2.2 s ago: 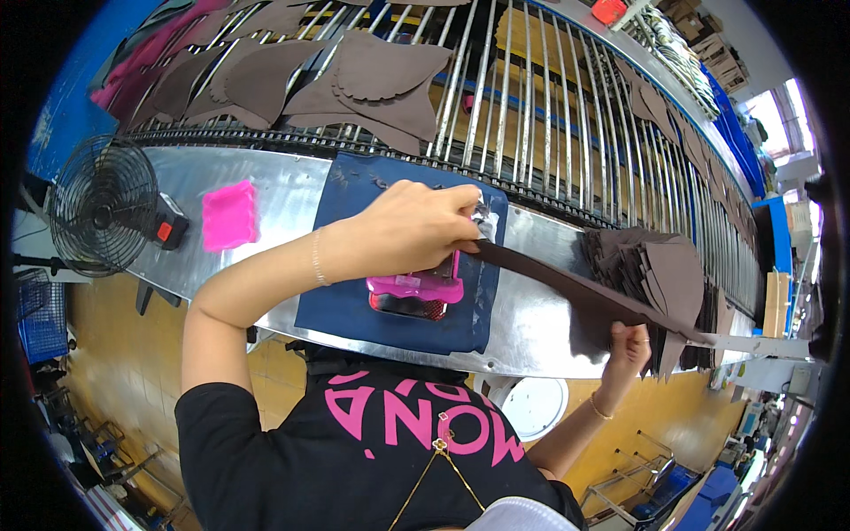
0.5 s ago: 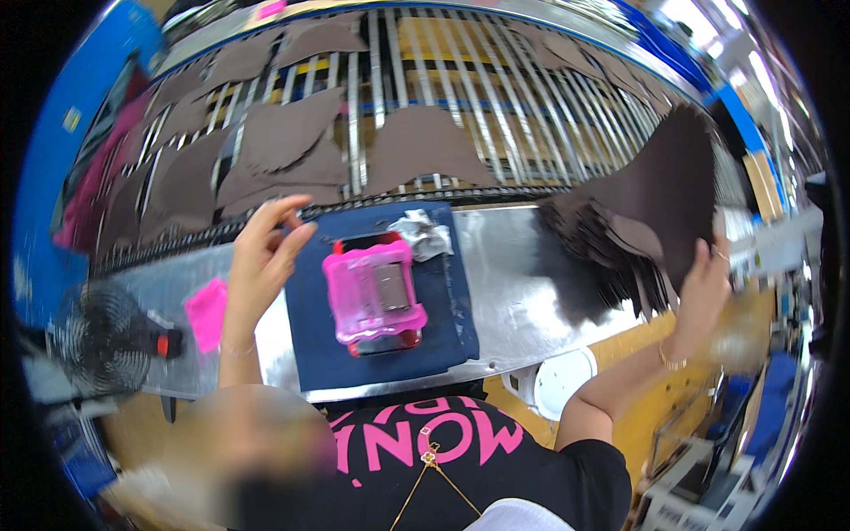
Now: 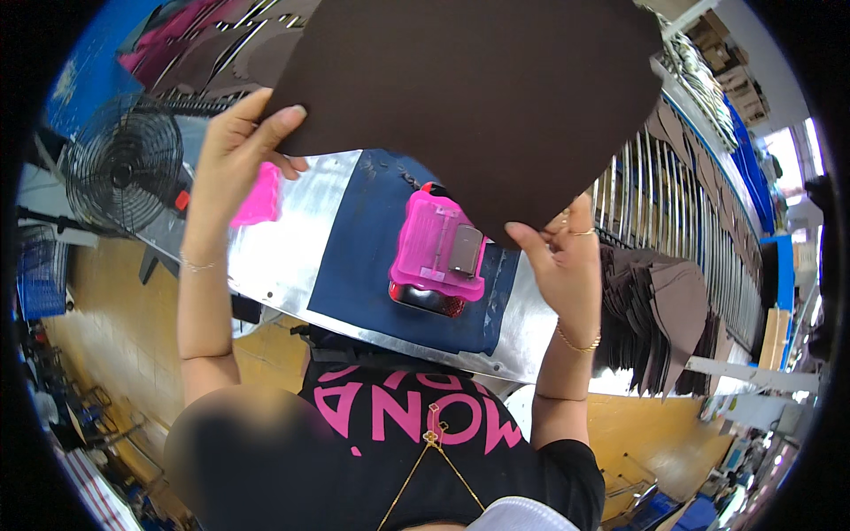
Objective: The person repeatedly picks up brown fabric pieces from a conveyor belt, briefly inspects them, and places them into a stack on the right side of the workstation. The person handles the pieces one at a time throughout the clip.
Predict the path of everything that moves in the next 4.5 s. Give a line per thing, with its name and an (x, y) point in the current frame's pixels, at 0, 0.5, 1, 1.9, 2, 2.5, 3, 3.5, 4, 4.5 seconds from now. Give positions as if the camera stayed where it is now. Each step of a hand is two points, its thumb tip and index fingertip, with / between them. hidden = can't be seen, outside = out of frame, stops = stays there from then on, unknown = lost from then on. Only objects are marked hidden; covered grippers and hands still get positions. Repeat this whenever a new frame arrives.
brown fabric piece: (478, 100) (470, 184) (606, 300) outside outside (376, 2) stops
brown fabric piece: (680, 303) (680, 303) (680, 303) (680, 303) (680, 303) (680, 303) (680, 303) (674, 301) (727, 292) (543, 124)
left hand: (292, 115)/(301, 109) (321, 180)/(320, 176) (495, 248)/(491, 234) (341, 153)/(342, 136) (346, 155)/(349, 139) (355, 162)/(358, 149) (322, 137)/(325, 123) (301, 139)/(300, 124) (365, 146)/(367, 120) (325, 116)/(336, 111)
right hand: (513, 226)/(535, 202) (518, 259)/(522, 253) (640, 344)/(641, 335) (427, 12)/(429, 10) (431, 19)/(433, 17) (452, 18)/(462, 13) (667, 302)/(681, 304) (671, 355)/(677, 370) (715, 371)/(724, 368) (532, 242)/(545, 234)

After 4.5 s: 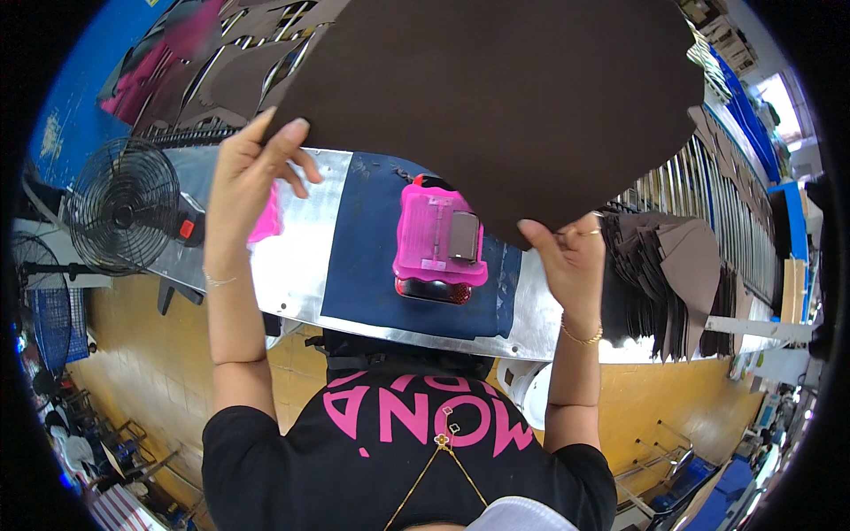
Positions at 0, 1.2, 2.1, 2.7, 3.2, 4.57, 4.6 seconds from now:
brown fabric piece: (511, 100) (659, 240) (448, 86) (425, 88) stops
brown fabric piece: (691, 263) (691, 263) (691, 263) (696, 269) (697, 273) (557, 243) (566, 250)
left hand: (297, 131)/(308, 124) (532, 161)/(534, 159) (291, 112)/(272, 76) (369, 104)/(358, 59) (391, 129)/(384, 74) (402, 210)/(405, 201) (417, 217)/(421, 207)
right hand: (525, 220)/(538, 211) (671, 303)/(675, 304) (492, 100)/(493, 99) (704, 299)/(709, 311) (717, 327)/(726, 324) (567, 283)/(569, 274) (576, 290)/(579, 281)

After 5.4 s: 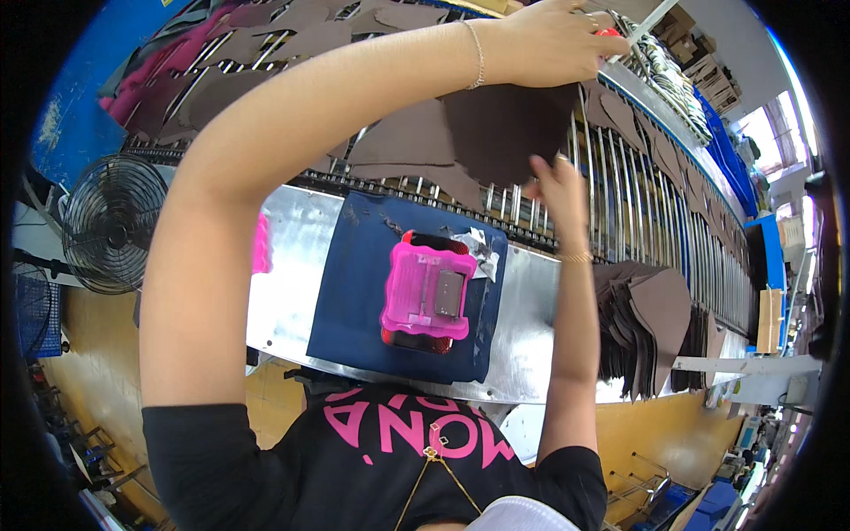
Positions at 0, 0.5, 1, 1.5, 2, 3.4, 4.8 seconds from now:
brown fabric piece: (511, 130) (429, 120) (405, 113) (405, 113) (405, 113) (405, 113) hidden
brown fabric piece: (663, 305) (663, 305) (662, 302) (672, 303) (514, 153) (620, 204) (414, 131)
left hand: (577, 66)/(579, 55) (401, 74)/(430, 16) (398, 146)/(419, 91) (411, 185)/(442, 132) (357, 157)/(368, 141) (572, 148)/(553, 147) (510, 144)/(528, 92)
right hand: (531, 160)/(538, 172) (451, 139)/(457, 143) (668, 338)/(673, 349) (684, 339)/(695, 339) (550, 251)/(564, 231) (695, 320)/(701, 309) (667, 354)/(678, 365)

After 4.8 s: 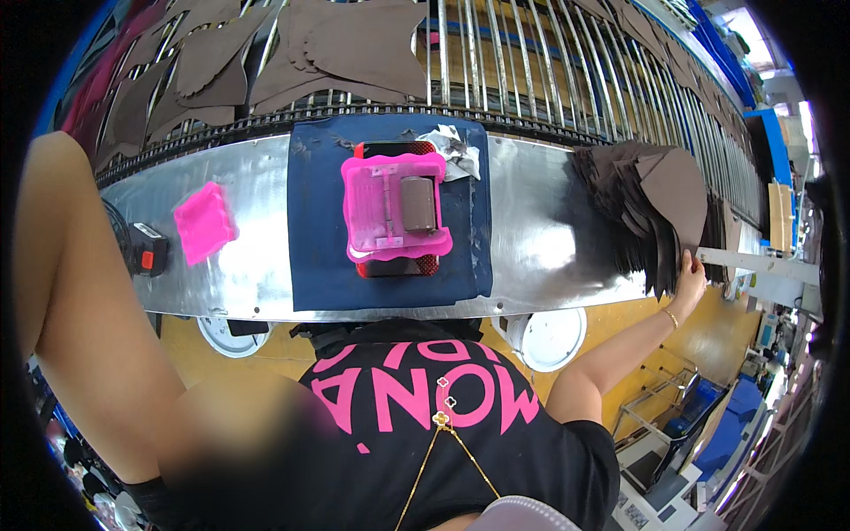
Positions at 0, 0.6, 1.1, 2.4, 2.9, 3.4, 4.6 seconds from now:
brown fabric piece: (677, 192) (677, 192) (677, 192) (677, 192) (673, 194) (711, 180) (457, 159)

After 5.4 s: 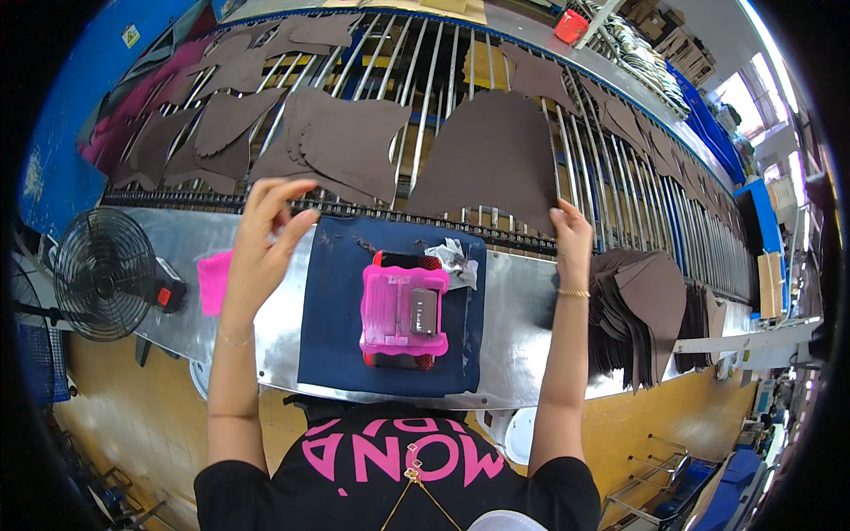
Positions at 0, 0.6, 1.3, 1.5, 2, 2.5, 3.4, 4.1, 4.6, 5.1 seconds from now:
brown fabric piece: (491, 157) (458, 192) stops
brown fabric piece: (656, 292) (656, 292) (695, 231) (562, 146) (387, 191) (546, 313) (439, 147) (419, 153) stops
brown fabric piece: hidden hidden (651, 289) (651, 289) (651, 289) (651, 289) (651, 289) (651, 289) (654, 292) (692, 262)
left hand: (312, 216)/(311, 187) (296, 224)/(294, 195) (384, 251)/(386, 202) (383, 227)/(378, 184) (229, 264)/(232, 259) (402, 299)/(401, 290) (301, 108)/(287, 69) (361, 159)/(356, 118) (367, 180)/(365, 137) (421, 208)/(421, 154)
right hand: (553, 210)/(557, 199) (657, 292)/(667, 294) (711, 326)/(719, 321) (621, 286)/(644, 277) (443, 300)/(444, 291) (555, 343)/(559, 338) (486, 167)/(489, 161) (666, 331)/(674, 344) (656, 336)/(665, 348) (695, 335)/(701, 326)

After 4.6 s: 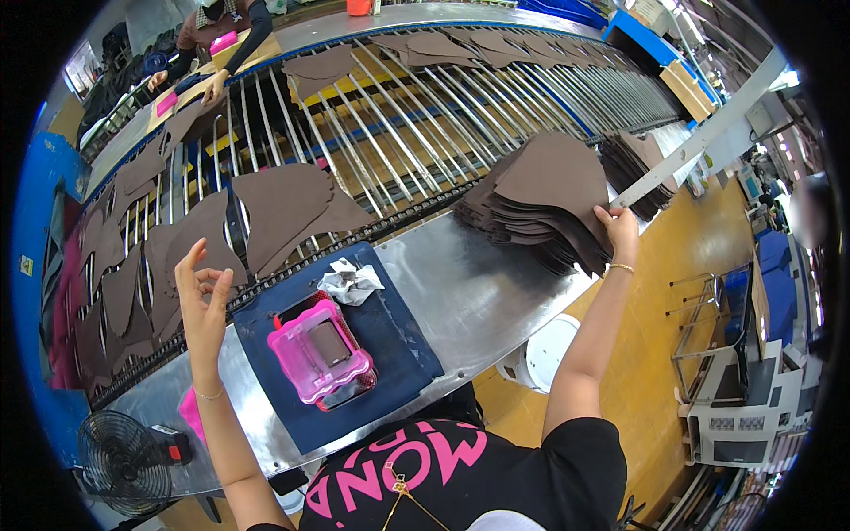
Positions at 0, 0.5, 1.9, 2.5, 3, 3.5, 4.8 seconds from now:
brown fabric piece: (555, 174) (536, 128) (434, 305) (264, 217) (266, 190) (258, 199) hidden
brown fabric piece: hidden (538, 180) (538, 180) (538, 180) (538, 180) (538, 180) (220, 214)
left hand: (225, 273)/(203, 242) (263, 270)/(236, 229) (350, 321)/(347, 317) (275, 114)/(278, 106) (154, 240)/(121, 202) (173, 292)/(145, 263) (162, 337)/(171, 332)
right hand: (593, 208)/(610, 212) (614, 188)/(618, 175) (545, 267)/(545, 266) (338, 192)/(348, 195) (305, 189)/(309, 192) (575, 189)/(591, 194) (345, 296)/(342, 269)

